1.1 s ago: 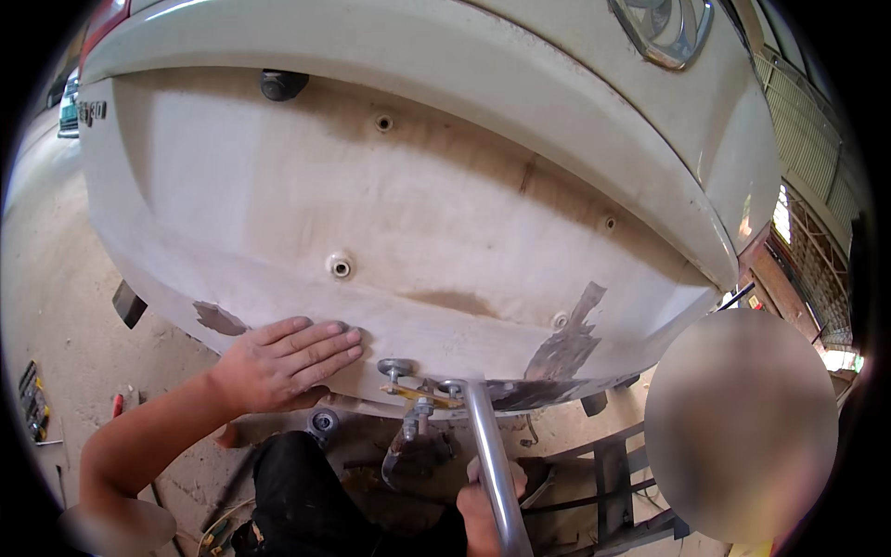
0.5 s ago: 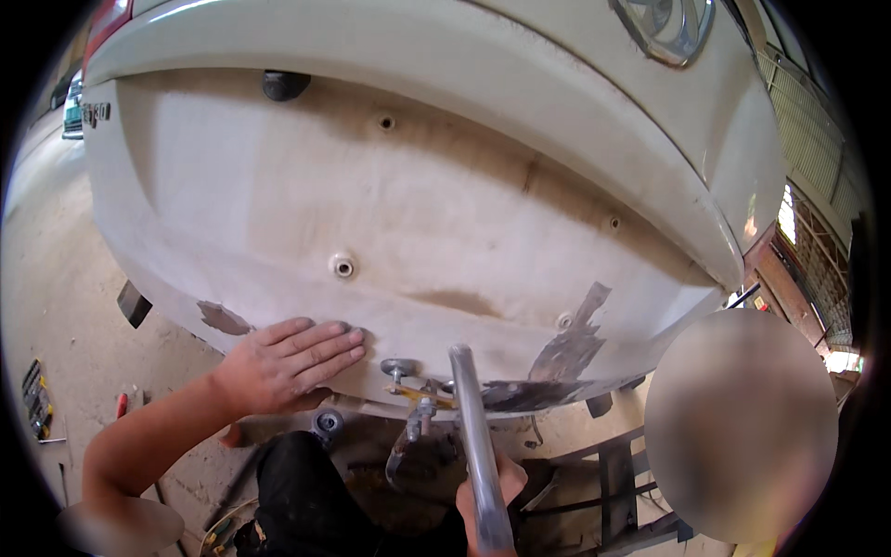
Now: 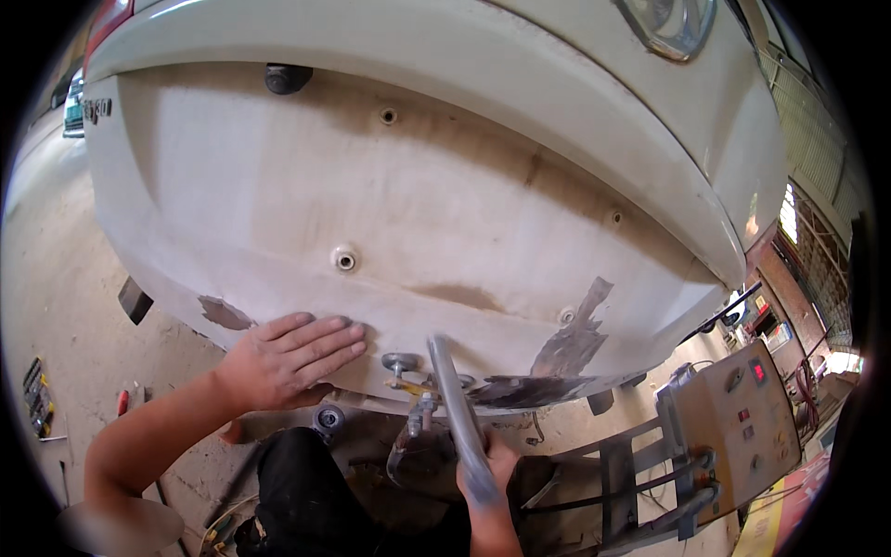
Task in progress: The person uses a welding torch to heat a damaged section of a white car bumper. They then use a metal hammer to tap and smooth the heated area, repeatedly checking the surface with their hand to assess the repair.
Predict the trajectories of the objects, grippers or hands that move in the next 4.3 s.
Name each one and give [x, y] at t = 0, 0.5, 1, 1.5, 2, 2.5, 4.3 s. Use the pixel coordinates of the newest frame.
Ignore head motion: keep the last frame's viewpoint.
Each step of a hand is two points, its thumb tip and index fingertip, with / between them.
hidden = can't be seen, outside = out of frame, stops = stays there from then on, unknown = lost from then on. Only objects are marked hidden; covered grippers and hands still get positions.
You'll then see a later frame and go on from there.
metal body hammer: [461, 415] [506, 477] [484, 425] [503, 497] [507, 444] [471, 418] [460, 410]
right hand: [468, 447]/[476, 456] [488, 471]/[479, 469] [472, 443]/[477, 443] [478, 454]/[481, 455] [489, 456]/[483, 462] [474, 432]/[480, 442] [467, 438]/[473, 446]

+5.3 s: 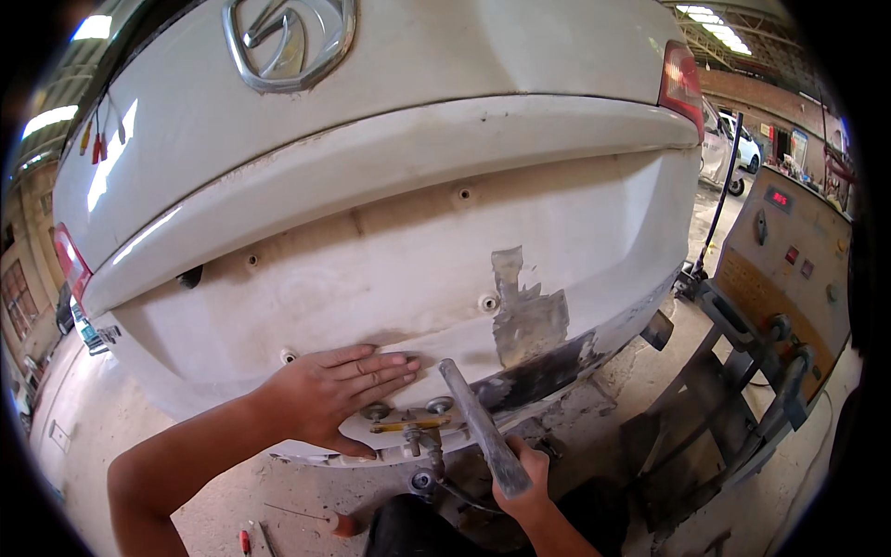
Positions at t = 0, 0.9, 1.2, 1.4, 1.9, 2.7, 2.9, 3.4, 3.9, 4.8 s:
metal body hammer: [482, 425] [474, 439] [480, 431] [474, 425] [499, 490] [465, 442] [487, 488] [475, 436] [470, 484] [504, 481]
left hand: [375, 457]/[408, 373] [360, 456]/[370, 383] stops
right hand: [487, 451]/[499, 455] [471, 452]/[497, 456] [480, 449]/[497, 455] [481, 444]/[496, 453] [485, 472]/[494, 473] [475, 455]/[497, 462] [464, 484]/[490, 479] [483, 452]/[491, 466] [461, 466]/[484, 470] [485, 464]/[489, 469]

